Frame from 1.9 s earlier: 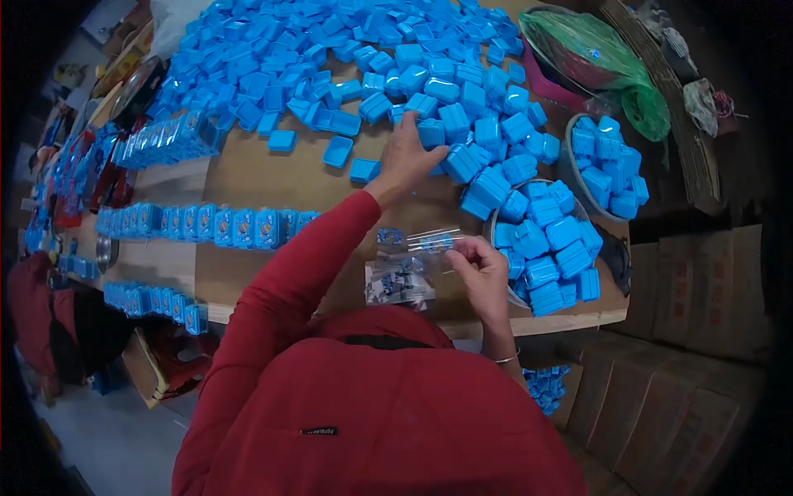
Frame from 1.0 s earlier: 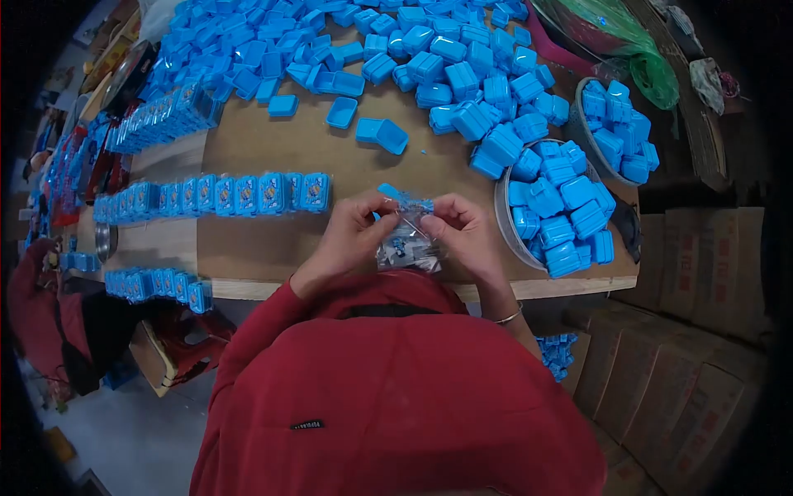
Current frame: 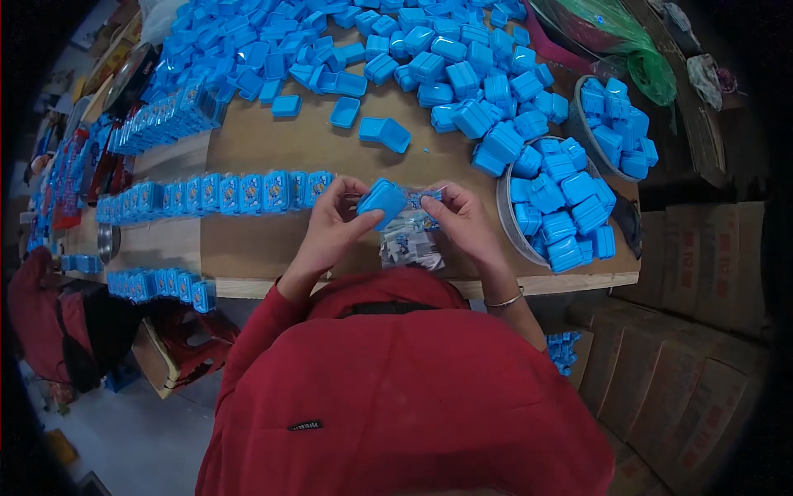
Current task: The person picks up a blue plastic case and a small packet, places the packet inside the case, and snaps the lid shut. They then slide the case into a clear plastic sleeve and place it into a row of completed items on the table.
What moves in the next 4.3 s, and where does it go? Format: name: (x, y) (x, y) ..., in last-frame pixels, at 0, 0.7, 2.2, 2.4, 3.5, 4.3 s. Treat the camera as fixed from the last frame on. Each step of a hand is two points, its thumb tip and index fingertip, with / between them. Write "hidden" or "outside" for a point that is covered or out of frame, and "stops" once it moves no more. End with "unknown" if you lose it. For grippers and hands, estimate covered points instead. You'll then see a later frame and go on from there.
blue plastic case: (382, 202) (375, 201) (365, 198) (362, 200) (367, 210) (392, 214)
clear printed plastic sleeve: (423, 200) (420, 191) (415, 192) (408, 194) (400, 199) (393, 209)
left hand: (380, 215)/(369, 194) (377, 223)/(367, 177) (365, 223)/(353, 162) (362, 228)/(353, 164) (373, 238)/(370, 174) (396, 223)/(399, 207)
right hand: (426, 200)/(420, 195) (416, 203)/(412, 195) (413, 207)/(403, 198) (409, 211)/(398, 196) (397, 217)/(401, 197) (392, 242)/(410, 143)

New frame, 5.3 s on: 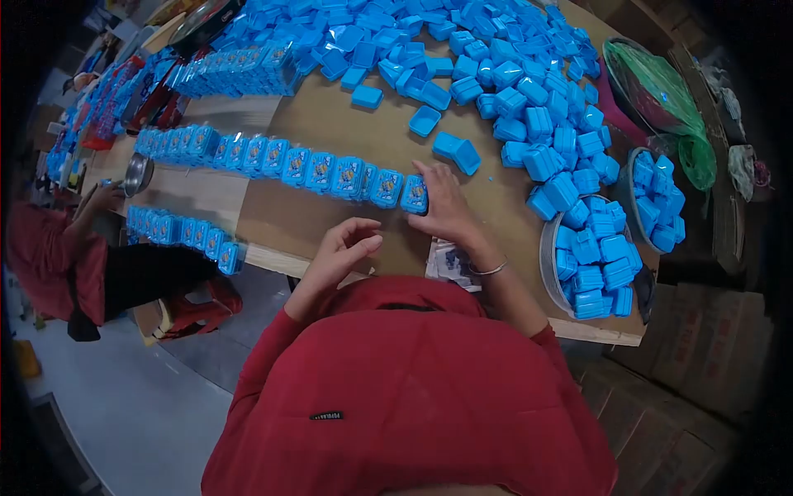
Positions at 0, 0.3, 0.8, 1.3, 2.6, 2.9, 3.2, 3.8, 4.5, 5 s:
clear printed plastic sleeve: hidden (462, 215) (463, 216) (490, 206) (516, 220) (529, 225) (514, 238) (510, 236) (515, 223) (496, 226)
left hand: (376, 240)/(379, 226) (402, 239)/(406, 222) (468, 207)/(478, 182) (491, 214)/(482, 219) (502, 224)/(501, 217) (487, 217)/(484, 201) (485, 226)/(485, 204) (484, 230)/(484, 212) (496, 239)/(504, 204) (504, 228)/(505, 217)
right hand: (412, 211)/(419, 164) (484, 229)/(494, 224) (470, 217)/(481, 209) (507, 213)/(507, 218) (521, 232)/(521, 224) (530, 237)/(532, 230) (517, 248)/(518, 243) (518, 241)/(514, 234) (511, 240)/(533, 208) (480, 254)/(531, 185)

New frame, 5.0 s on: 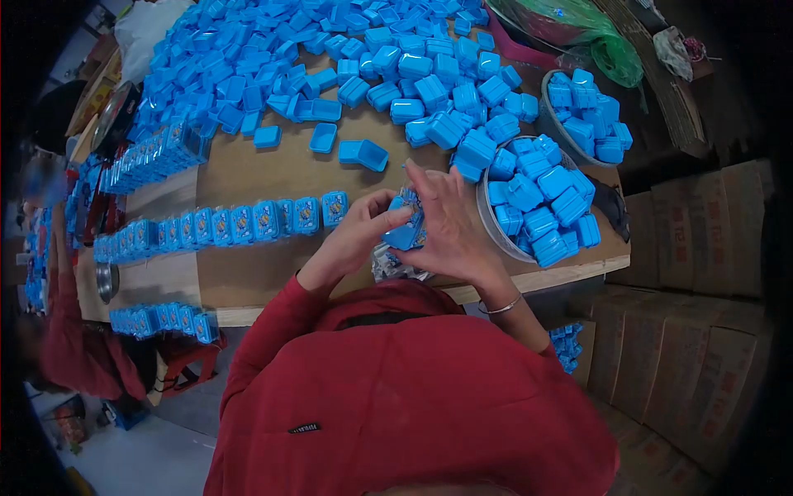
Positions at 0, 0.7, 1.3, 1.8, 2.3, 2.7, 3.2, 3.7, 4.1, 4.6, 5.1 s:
blue plastic case: (403, 223) (306, 228) (289, 214) stops
blue plastic case: hidden hidden hidden hidden hidden hidden hidden hidden (374, 214) (334, 266) (331, 272)
clear printed plastic sleeve: (406, 213) (307, 225) (289, 213) stops
clear printed plastic sleeve: hidden hidden (396, 254) (419, 236) (417, 216) (424, 178) (462, 158) (444, 166) (454, 174) (430, 189) (358, 253)
left hand: (408, 214)/(413, 200) (295, 254)/(294, 240) (335, 276)/(334, 265) (402, 242)/(404, 213) (411, 212)/(411, 209) (419, 187)/(408, 197) (446, 143)/(432, 170) (366, 102)/(351, 78) (374, 237)/(370, 194) (336, 284)/(329, 251) (326, 281)/(312, 268)
right hand: (399, 247)/(412, 161) (316, 251)/(288, 188) (402, 230)/(406, 216) (435, 234)/(436, 225) (423, 222)/(425, 208) (432, 184)/(435, 189) (469, 166)/(482, 169) (460, 168)/(470, 172) (461, 174)/(469, 178) (426, 204)/(434, 204) (370, 257)/(370, 251)

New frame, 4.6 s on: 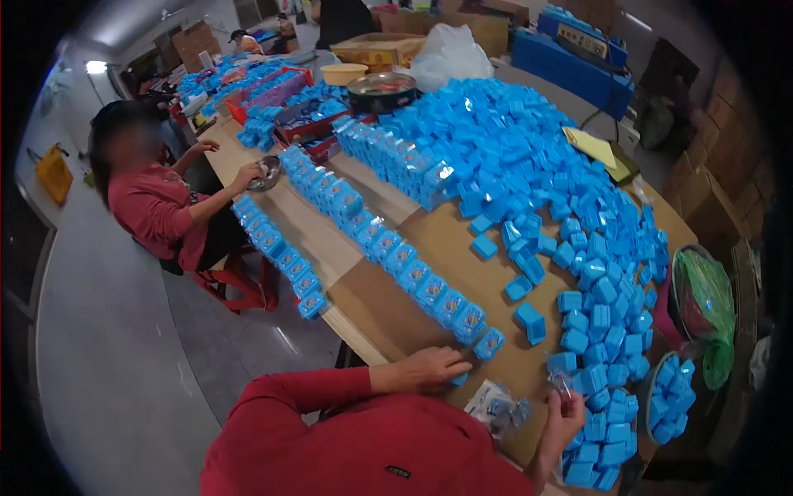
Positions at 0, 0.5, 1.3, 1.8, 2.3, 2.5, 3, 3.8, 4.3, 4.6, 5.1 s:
blue plastic case: (460, 376) (451, 377) (476, 373) (486, 371) (491, 378) (495, 381) (507, 374) (489, 373) (488, 332) stops
clear printed plastic sleeve: (561, 384) (479, 382) (511, 391) (513, 399) (523, 388) (522, 389) (525, 371) (492, 371) (489, 331) stops
left hand: (447, 386)/(469, 365) (446, 379)/(446, 363) (475, 380)/(476, 360) (486, 380)/(488, 358) (489, 392)/(497, 364) (493, 395)/(503, 367) (507, 381)/(518, 350) (487, 378)/(490, 372) (458, 353)/(456, 359) (476, 391)/(480, 385) (534, 406)/(531, 405)
right hand: (553, 392)/(557, 395) (487, 392)/(490, 388) (507, 397)/(509, 389) (515, 404)/(516, 397) (519, 400)/(519, 392) (519, 400)/(523, 392) (499, 395)/(564, 358) (485, 393)/(527, 349) (485, 354)/(512, 317) (529, 409)/(537, 406) (542, 408)/(547, 406)

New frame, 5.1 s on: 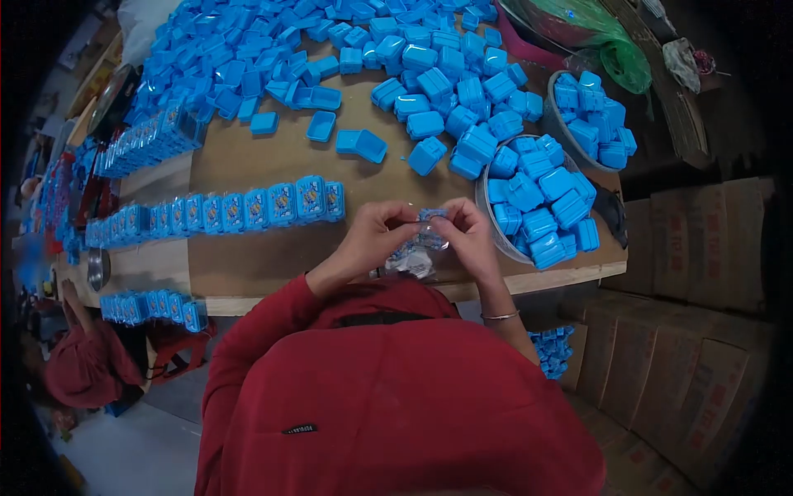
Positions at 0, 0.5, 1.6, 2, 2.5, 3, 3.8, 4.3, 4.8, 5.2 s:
blue plastic case: (426, 155) (426, 155) (414, 189) (408, 197) (405, 209) (395, 207) (403, 186) (401, 188) (405, 208) (402, 208)
clear printed plastic sleeve: (430, 223) (465, 203) (440, 215) (456, 204) (445, 209) (426, 215) (462, 193) (448, 195) (445, 200) (438, 198)
left hand: (419, 229)/(416, 229) (439, 185)/(428, 161) (416, 208)/(414, 195) (410, 198)/(402, 185) (424, 209)/(430, 192) (420, 211)/(417, 200) (415, 209)/(403, 178) (401, 197)/(399, 172) (404, 223)/(396, 191) (403, 224)/(393, 190)
right hand: (435, 221)/(440, 214) (475, 211)/(476, 212) (446, 224)/(443, 216) (459, 213)/(473, 215) (442, 221)/(459, 219) (436, 232)/(434, 227) (459, 202)/(462, 198) (444, 211)/(445, 201) (439, 210)/(435, 202) (424, 208)/(441, 178)

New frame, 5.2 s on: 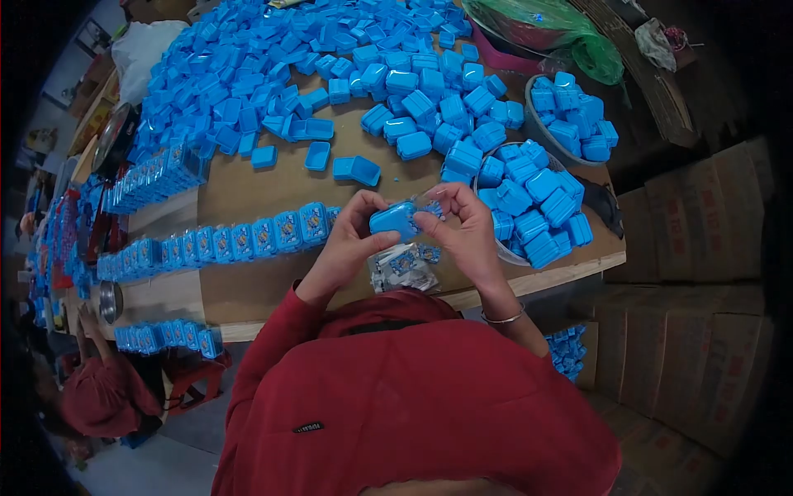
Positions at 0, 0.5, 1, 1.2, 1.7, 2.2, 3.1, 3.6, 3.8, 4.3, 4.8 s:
blue plastic case: (395, 223) (394, 218) (385, 222) (290, 246) (213, 286) (205, 299) (158, 248) stops
blue plastic case: (414, 145) (414, 145) (414, 145) (414, 145) (414, 145) (414, 145) (414, 145) (414, 145) (414, 145) (414, 145) (410, 174)
clear printed plastic sleeve: (426, 210) (406, 207) (389, 221) (292, 243) (213, 284) (205, 298) (158, 247) stops
clear printed plastic sleeve: hidden hidden hidden hidden (402, 262) (402, 262) (402, 262) (421, 238) (419, 225) (439, 206) (429, 231)
left hand: (398, 237)/(387, 208) (403, 220)/(391, 182) (388, 239)/(379, 199) (297, 264)/(285, 231) (216, 289)/(211, 284) (217, 301)/(200, 299) (157, 250)/(145, 249) (397, 243)/(394, 247) (400, 234)/(394, 237) (428, 205)/(424, 210) (402, 188)/(405, 168)
right hand: (416, 221)/(429, 192) (389, 242)/(427, 166) (382, 255)/(414, 174) (370, 262)/(372, 187) (364, 238)/(358, 207) (383, 231)/(383, 215) (420, 245)/(426, 239) (407, 241)/(416, 229) (421, 224)/(426, 223) (454, 214)/(459, 215) (456, 235)/(462, 230)

